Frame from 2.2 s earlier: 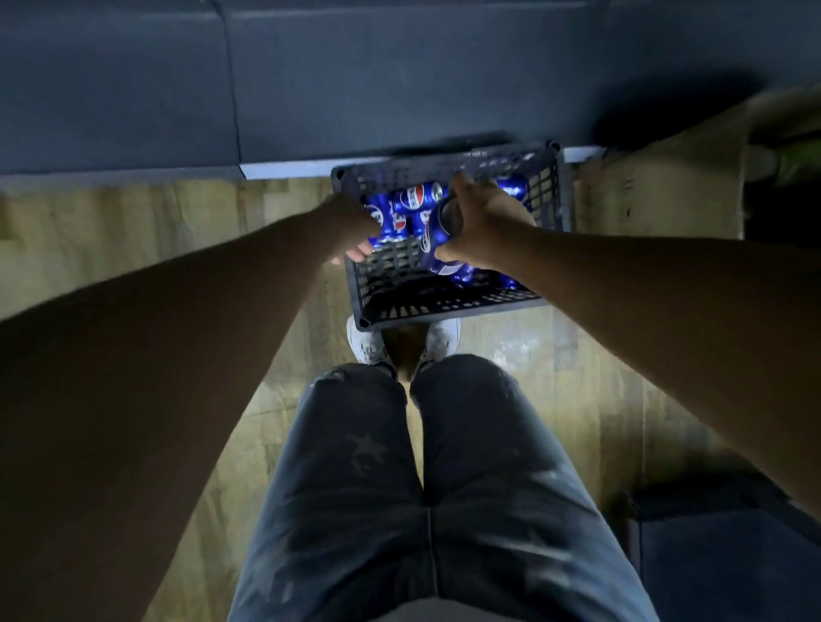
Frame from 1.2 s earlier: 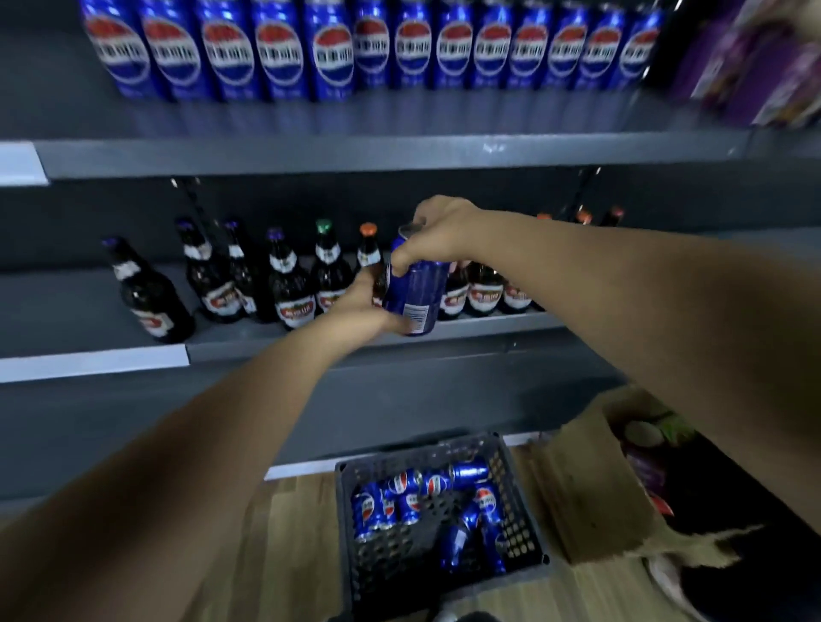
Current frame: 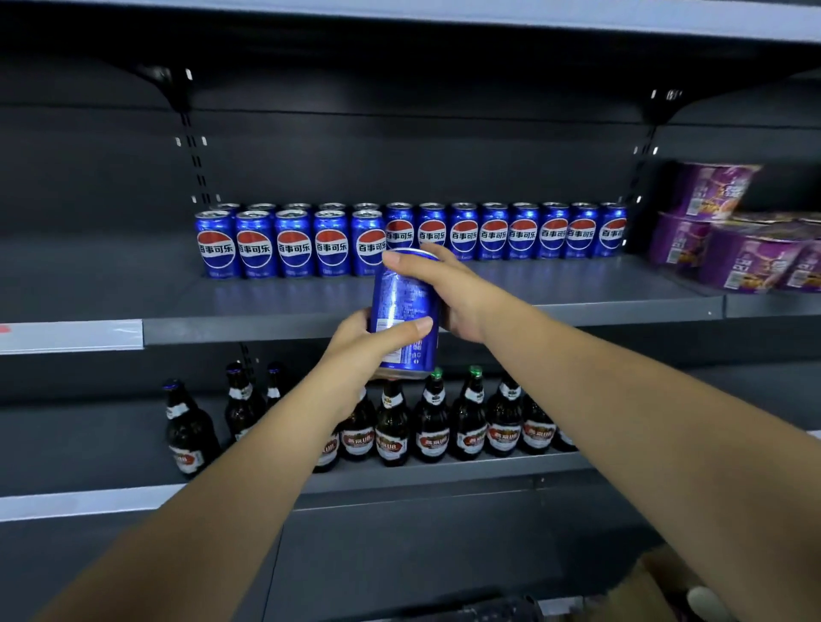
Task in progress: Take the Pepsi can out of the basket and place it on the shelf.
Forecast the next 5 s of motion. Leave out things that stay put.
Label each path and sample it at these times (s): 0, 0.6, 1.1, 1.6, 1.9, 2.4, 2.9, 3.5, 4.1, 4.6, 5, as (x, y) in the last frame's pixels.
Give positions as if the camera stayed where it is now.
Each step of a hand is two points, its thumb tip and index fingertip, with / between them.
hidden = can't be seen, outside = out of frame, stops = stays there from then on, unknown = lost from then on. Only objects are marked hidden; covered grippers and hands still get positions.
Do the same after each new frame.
blue Pepsi can: (405, 314) (397, 316) (395, 312) (418, 320) (440, 321) (431, 336) (425, 327) (404, 262) (403, 250) (407, 243) (408, 243)
left hand: (430, 327)/(422, 310) (426, 342)/(414, 322) (422, 322)/(416, 325) (459, 358)/(440, 340) (505, 369)/(466, 337) (464, 380)/(449, 356) (461, 371)/(419, 337) (381, 313)/(365, 281) (373, 284)/(380, 283) (364, 277)/(370, 277) (363, 276)/(370, 278)
right hand: (378, 262)/(406, 249) (377, 260)/(374, 285) (384, 257)/(362, 288) (405, 258)/(381, 294) (411, 269)/(416, 279) (415, 378)/(411, 362) (407, 362)/(416, 338) (384, 286)/(405, 263) (386, 274)/(410, 260) (399, 268)/(433, 256) (401, 270)/(428, 271)

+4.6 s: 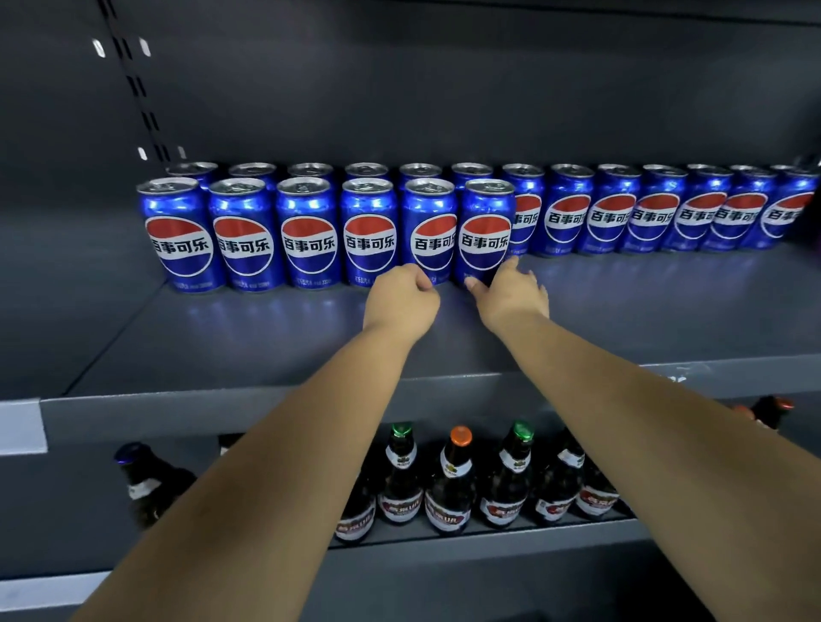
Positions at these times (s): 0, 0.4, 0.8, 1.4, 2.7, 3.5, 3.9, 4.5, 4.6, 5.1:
left hand: (421, 290)/(431, 290) (420, 287)/(431, 292) (421, 278)/(427, 276) (451, 200)/(425, 165) (526, 342)/(513, 320) (460, 561)/(465, 556) outside outside outside outside
right hand: (471, 272)/(520, 251) (473, 274)/(508, 272) (472, 272)/(504, 248) (466, 263)/(498, 251) (552, 335)/(558, 303) (511, 582)/(517, 575) outside outside outside outside

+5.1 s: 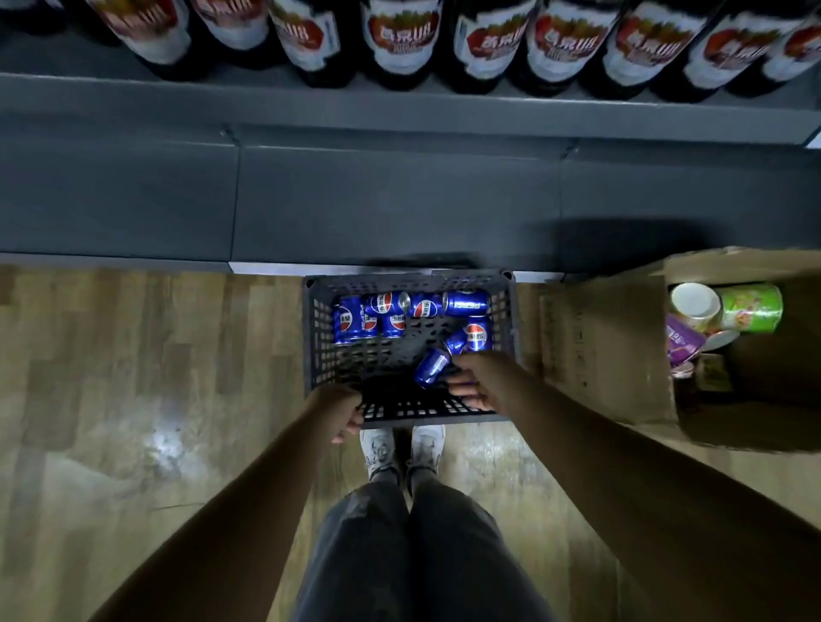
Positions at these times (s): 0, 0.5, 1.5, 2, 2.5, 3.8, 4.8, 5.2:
blue Pepsi can: (431, 367) (431, 367) (431, 367) (429, 369) (423, 357) (361, 253) (337, 161) hidden
left hand: (356, 398)/(360, 409) (370, 415)/(375, 422) (381, 390)/(384, 392) unknown
right hand: (451, 361)/(447, 370) (460, 390)/(456, 400) (430, 371)/(447, 372) (415, 363)/(442, 366) (411, 351)/(444, 347) (313, 283)/(398, 179) unknown

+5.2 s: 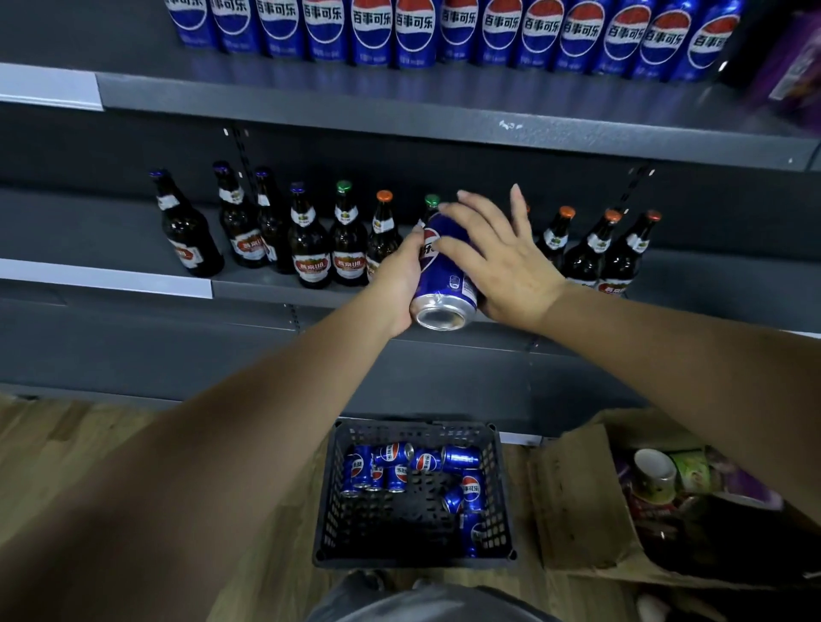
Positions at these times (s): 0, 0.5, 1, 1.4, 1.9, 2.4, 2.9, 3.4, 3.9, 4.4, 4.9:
blue Pepsi can: (445, 272) (432, 242) (412, 220) (420, 237) (439, 218) (430, 240) (434, 239) (424, 230) (424, 230) (420, 229) (416, 220)
left hand: (427, 226)/(448, 246) (405, 207)/(425, 226) (374, 186)/(411, 205) (383, 205)/(417, 220) (430, 140)/(438, 187) (443, 175)/(439, 195) (447, 149)/(451, 192) (432, 163)/(440, 186) (437, 146)/(426, 176) (428, 131)/(433, 173) (420, 133)/(410, 163)
right hand: (476, 286)/(440, 232) (477, 240)/(483, 221) (406, 221)/(394, 234) (392, 284)/(406, 253) (404, 283)/(433, 227) (404, 297)/(437, 236) (400, 304)/(417, 256) (391, 281)/(429, 239) (391, 274)/(406, 237) (401, 293)/(386, 253) (385, 283)/(406, 231)

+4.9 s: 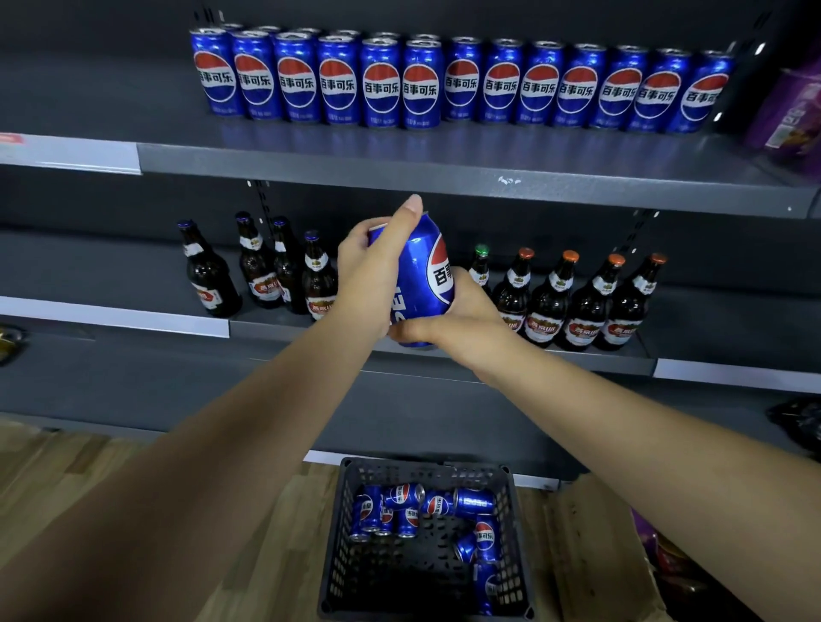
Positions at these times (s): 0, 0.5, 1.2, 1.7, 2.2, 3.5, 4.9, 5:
blue Pepsi can: (416, 276) (402, 283) (395, 309) (406, 297) (430, 234) (476, 130) (470, 104) (470, 105)
left hand: (417, 200)/(410, 224) (395, 200)/(409, 234) (394, 243)/(389, 256) (406, 226)/(405, 241) (385, 174)/(391, 173) (410, 143)/(413, 155) (412, 127)/(408, 132) (412, 127)/(407, 131)
right hand: (386, 335)/(407, 285) (367, 344)/(383, 287) (369, 352)/(379, 302) (386, 350)/(379, 308) (404, 272)/(411, 232) (444, 149)/(472, 123) (453, 122)/(487, 113) (454, 123)/(484, 116)

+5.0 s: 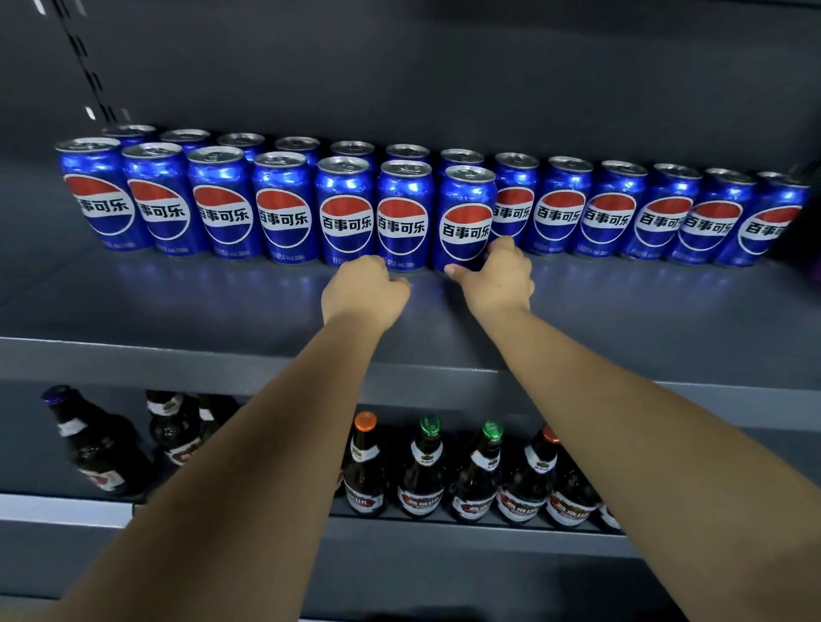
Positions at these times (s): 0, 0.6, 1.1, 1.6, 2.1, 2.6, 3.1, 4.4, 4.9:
left hand: (391, 276)/(384, 288) (391, 275)/(383, 288) (396, 281)/(392, 293) (382, 295)/(387, 307) (352, 352)/(359, 361) (316, 502)/(311, 490) outside outside outside
right hand: (449, 262)/(488, 250) (446, 258)/(488, 249) (454, 269)/(475, 248) (481, 290)/(474, 277) (476, 383)/(465, 353) (441, 507)/(426, 468) outside outside outside

